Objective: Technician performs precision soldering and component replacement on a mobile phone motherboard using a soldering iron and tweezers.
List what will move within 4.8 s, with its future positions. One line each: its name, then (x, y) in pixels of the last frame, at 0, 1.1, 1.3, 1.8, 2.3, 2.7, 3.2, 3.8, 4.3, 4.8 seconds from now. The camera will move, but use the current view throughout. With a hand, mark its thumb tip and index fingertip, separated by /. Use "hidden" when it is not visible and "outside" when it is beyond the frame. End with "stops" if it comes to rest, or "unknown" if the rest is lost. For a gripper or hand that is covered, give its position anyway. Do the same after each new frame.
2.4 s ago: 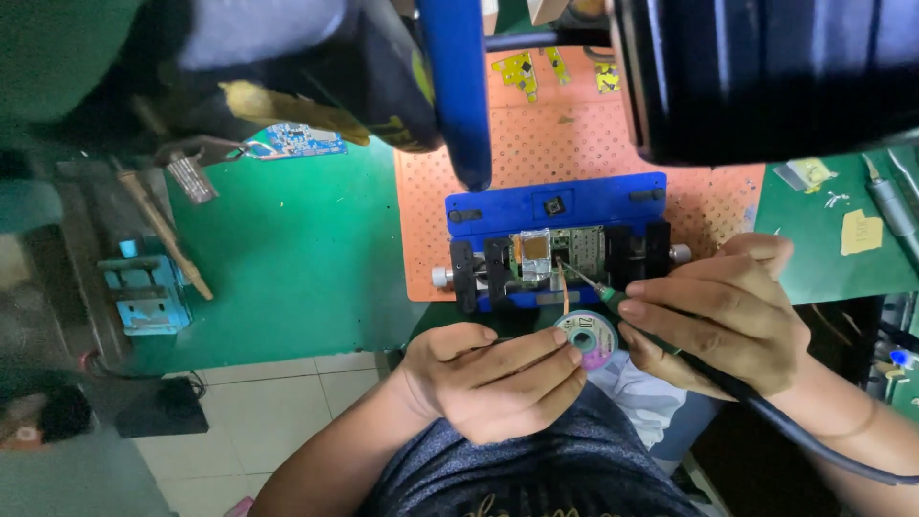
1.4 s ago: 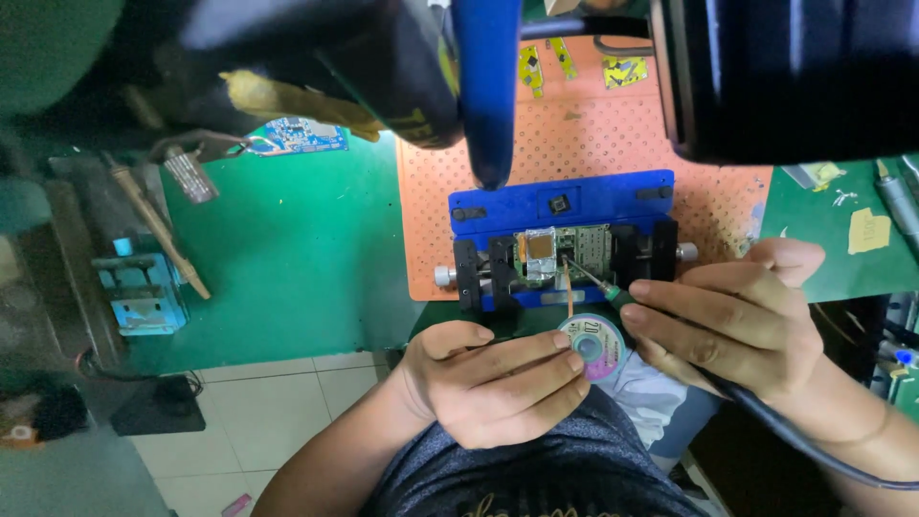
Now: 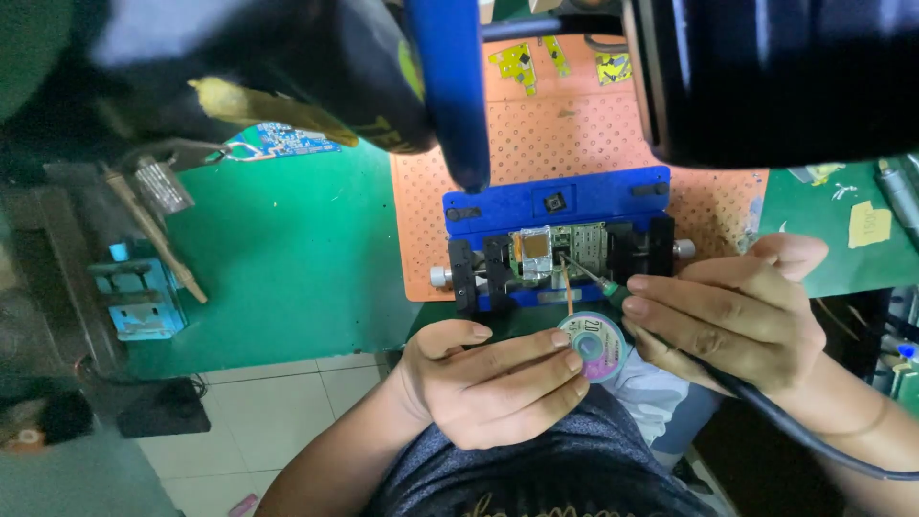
right hand: (665, 305)/(648, 293) (637, 307)/(637, 297) (637, 305)/(637, 298) (654, 299)/(644, 289) (649, 305)/(639, 289) (657, 305)/(647, 296) (652, 306)/(641, 293) (653, 303)/(647, 291) (649, 307)/(644, 295) (636, 302)/(642, 300)

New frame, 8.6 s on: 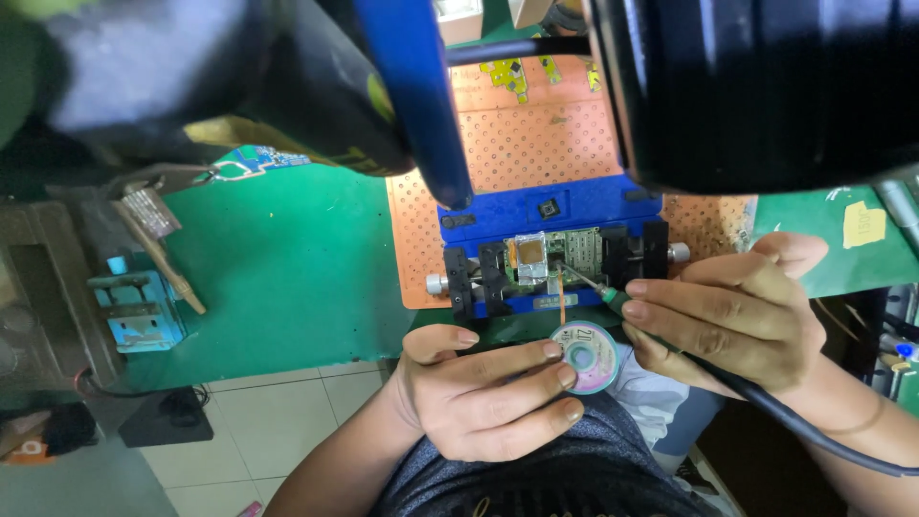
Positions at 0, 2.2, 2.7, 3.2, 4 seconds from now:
desoldering wick spool: (583, 358) (317, 238) stops
metal tweezers: hidden outside outside outside (874, 317)
left hand: (550, 402)/(575, 404) (288, 279)/(290, 256) unknown

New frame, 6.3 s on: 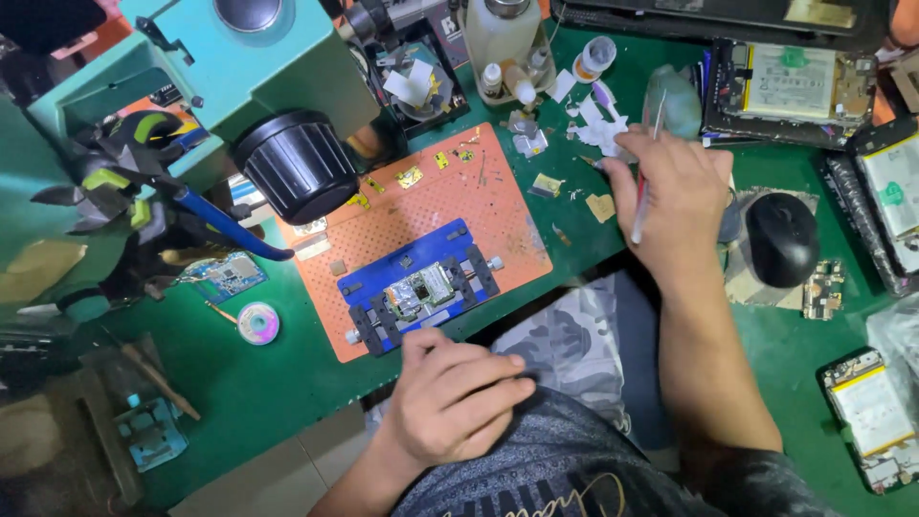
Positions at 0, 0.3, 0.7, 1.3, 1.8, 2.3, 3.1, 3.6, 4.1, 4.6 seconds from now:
metal tweezers: (648, 169) (665, 174) (718, 218) (771, 257) (702, 277) (634, 279) (603, 294) (648, 25) (606, 20) (640, 58)
crumpled white tissue: (600, 129) (624, 143) (645, 168) stops
small white cotton wad: hidden hidden hidden hidden hidden (462, 255) (462, 280) (487, 128) outside (467, 146)
left hand: (512, 394)/(528, 383) (554, 272)/(557, 260) (572, 110)/(577, 120) (591, 166)/(587, 157) (506, 226)/(509, 231) (463, 270)/(453, 250) (463, 300)/(457, 268) (447, 353)/(439, 334) (370, 347)/(335, 319) (413, 350)/(334, 284)
right hand: (621, 157)/(619, 148) (648, 158)/(634, 166) (689, 191)/(685, 177) (749, 229)/(751, 190) (655, 285)/(685, 260) (599, 297)/(615, 269) (566, 315)/(581, 287) (604, 11)/outside (570, 1)/outside (575, 37)/(575, 27)

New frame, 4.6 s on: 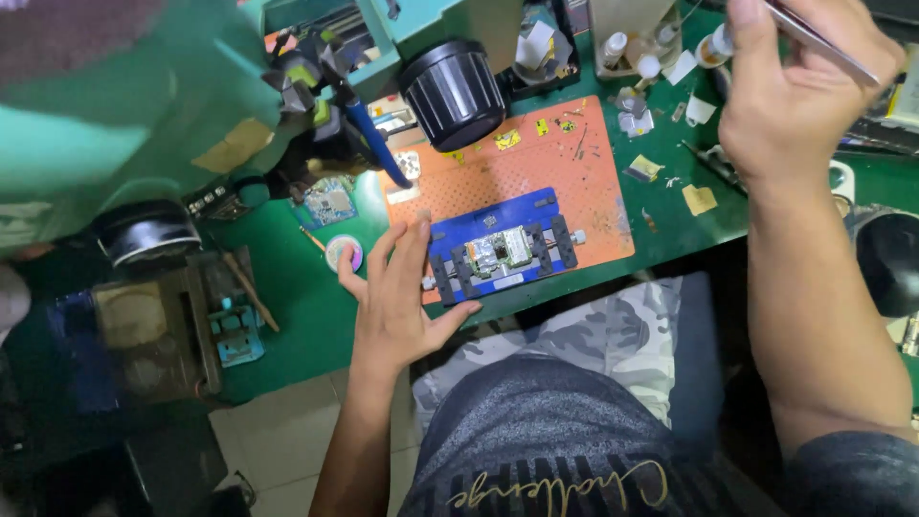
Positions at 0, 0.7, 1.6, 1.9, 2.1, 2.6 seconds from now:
metal tweezers: (804, 29) (582, 289) (570, 295) (570, 298) (568, 298) (577, 301)
small white cotton wad: (582, 107) (503, 257) (497, 257) (499, 259) (498, 257) (508, 258)
right hand: outside (560, 288)/(561, 279) (552, 294)/(550, 287) (551, 295)/(550, 286) (550, 296)/(550, 285) (558, 296)/(560, 288)

